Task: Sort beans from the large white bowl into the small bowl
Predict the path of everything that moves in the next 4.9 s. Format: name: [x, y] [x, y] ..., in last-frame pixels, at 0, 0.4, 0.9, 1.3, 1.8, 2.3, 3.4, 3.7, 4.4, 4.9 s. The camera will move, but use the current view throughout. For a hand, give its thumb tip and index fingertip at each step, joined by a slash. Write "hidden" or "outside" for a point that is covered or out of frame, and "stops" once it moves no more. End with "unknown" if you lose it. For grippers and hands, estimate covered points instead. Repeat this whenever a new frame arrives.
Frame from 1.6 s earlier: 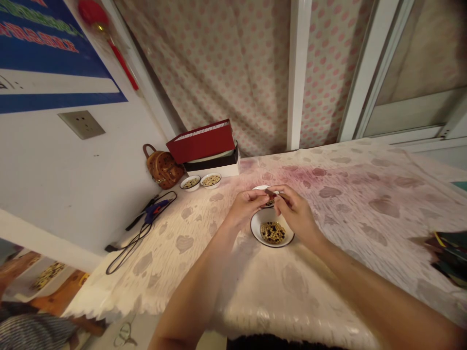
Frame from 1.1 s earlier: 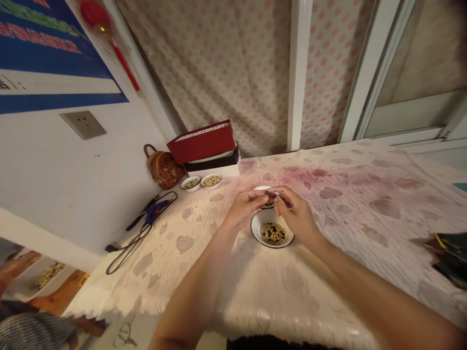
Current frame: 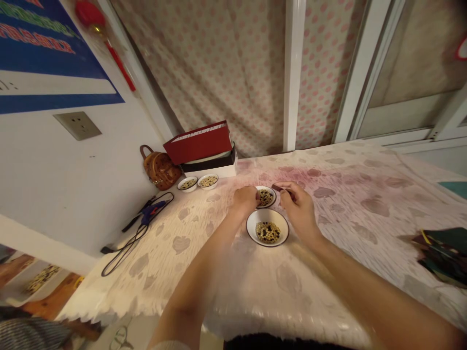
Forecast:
small dark brown cutter: [279, 189] [275, 190] [271, 192] [271, 193] [281, 187] [280, 187] [275, 187] [268, 188] [268, 190] [279, 182]
left hand: [260, 203]/[259, 203] [264, 196]/[262, 194] [267, 196]/[264, 187] [266, 195]/[262, 186] [263, 202]/[265, 200] [266, 200]/[267, 197] [249, 195]/[251, 194] [249, 195]/[254, 194] [246, 192]/[253, 204] [256, 199]/[255, 198]
right hand: [282, 192]/[275, 187] [277, 192]/[273, 190] [274, 196]/[267, 191] [274, 197]/[268, 193] [284, 190]/[279, 185] [284, 190]/[278, 185] [275, 192]/[272, 194] [270, 192]/[267, 193] [269, 194]/[268, 197] [279, 187]/[278, 190]

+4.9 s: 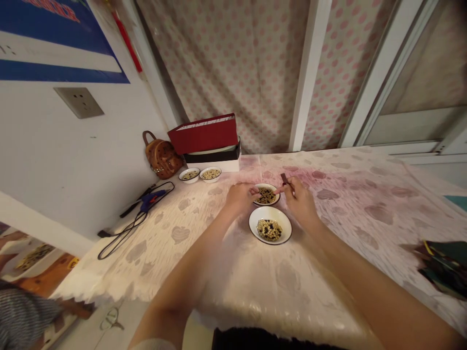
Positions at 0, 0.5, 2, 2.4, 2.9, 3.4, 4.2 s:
small dark brown cutter: [286, 181] [287, 181] [273, 191] [272, 191] [273, 191] [272, 192] [291, 183]
left hand: [260, 196]/[259, 194] [259, 195]/[261, 195] [269, 191]/[263, 183] [270, 192]/[264, 183] [267, 190]/[261, 182] [268, 191]/[261, 183] [270, 207]/[271, 204]
right hand: [285, 186]/[284, 188] [286, 186]/[285, 188] [276, 197]/[266, 188] [275, 198]/[265, 189] [277, 198]/[266, 190] [275, 199]/[266, 190] [292, 186]/[285, 180]

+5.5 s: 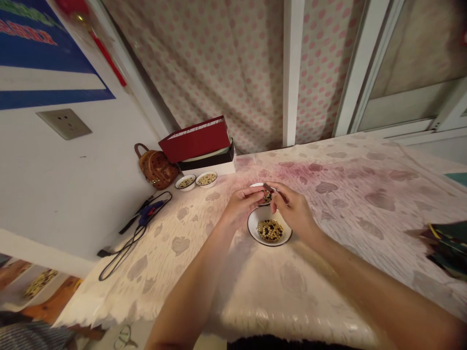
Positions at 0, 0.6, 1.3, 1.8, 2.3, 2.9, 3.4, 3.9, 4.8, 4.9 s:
small dark brown cutter: [270, 189] [268, 189] [268, 190] [276, 185] [279, 184] [278, 185] [269, 189] [269, 189] [277, 184] [281, 183]
left hand: [267, 195]/[267, 189] [268, 196]/[267, 191] [268, 195]/[268, 194] [267, 200]/[266, 200] [257, 199]/[258, 200] [264, 193]/[264, 193] [264, 193]/[262, 190] [265, 192]/[266, 193] [267, 199]/[267, 198] [272, 212]/[271, 212]
right hand: [274, 195]/[264, 185] [272, 196]/[262, 187] [272, 195]/[262, 186] [280, 191]/[270, 184] [283, 188]/[273, 182] [281, 189]/[272, 183] [274, 194]/[265, 186] [274, 195]/[264, 185] [282, 190]/[273, 181] [285, 187]/[275, 180]

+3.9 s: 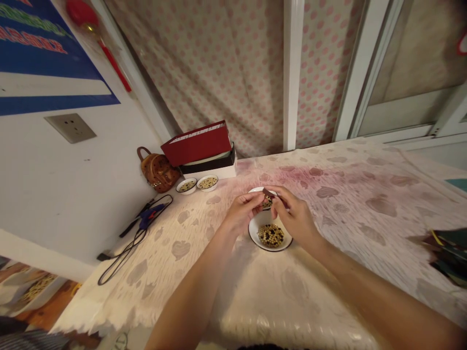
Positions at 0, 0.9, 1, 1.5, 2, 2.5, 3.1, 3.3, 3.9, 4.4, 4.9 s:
small dark brown cutter: [270, 193] [278, 189] [282, 187] [282, 187] [278, 190] [271, 193] [271, 194] [273, 193] [281, 186] [284, 184] [275, 190]
left hand: [266, 196]/[267, 197] [268, 203]/[268, 202] [273, 217]/[272, 216] [266, 204]/[264, 203] [268, 195]/[266, 192] [270, 199]/[269, 195] [269, 199]/[267, 193] [266, 197]/[265, 193] [256, 200]/[259, 200] [263, 203]/[264, 202] [267, 199]/[265, 195]
right hand: [275, 199]/[264, 189] [283, 194]/[273, 185] [286, 191]/[276, 184] [285, 191]/[276, 184] [281, 194]/[272, 187] [277, 198]/[265, 190] [278, 198]/[265, 191] [280, 197]/[268, 190] [284, 191]/[275, 181] [285, 189]/[277, 181] [280, 192]/[275, 195]

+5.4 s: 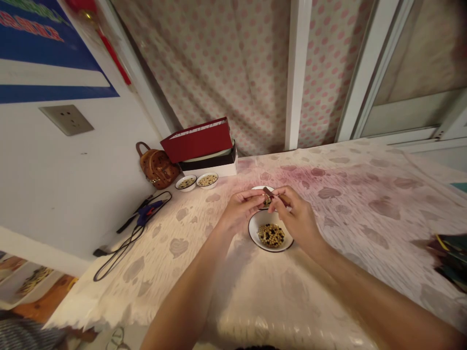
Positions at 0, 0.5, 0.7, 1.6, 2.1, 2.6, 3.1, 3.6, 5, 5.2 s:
small dark brown cutter: [270, 193] [268, 194] [268, 194] [268, 195] [281, 186] [280, 187] [272, 192] [269, 194] [270, 194] [277, 190]
left hand: [267, 199]/[265, 194] [268, 199]/[268, 196] [267, 199]/[267, 195] [268, 200]/[267, 197] [263, 206]/[269, 204] [260, 202]/[261, 203] [265, 195]/[262, 190] [265, 196]/[263, 189] [265, 198]/[262, 190] [269, 209]/[268, 202]
right hand: [274, 199]/[272, 199] [273, 200]/[270, 200] [274, 199]/[270, 200] [273, 199]/[271, 201] [285, 191]/[284, 192] [283, 192]/[282, 192] [278, 197]/[276, 199] [273, 199]/[272, 200] [276, 198]/[276, 200] [282, 195]/[281, 197]

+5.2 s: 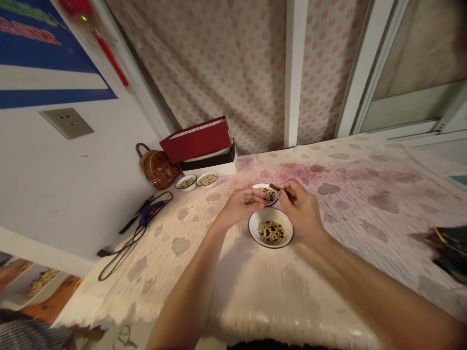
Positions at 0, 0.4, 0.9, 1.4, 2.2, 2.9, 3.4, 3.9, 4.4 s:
small dark brown cutter: [277, 188] [280, 185] [279, 185] [279, 185] [272, 190] [267, 193] stops
left hand: [268, 206]/[267, 199] [255, 190]/[263, 190] [255, 191]/[262, 192] [259, 195]/[263, 194] [262, 196]/[262, 187] [265, 197]/[264, 189] stops
right hand: [281, 192]/[280, 194] [285, 190]/[284, 192] [284, 190]/[284, 191] [283, 190]/[283, 192] [276, 195]/[275, 198] [271, 198]/[270, 200] stops

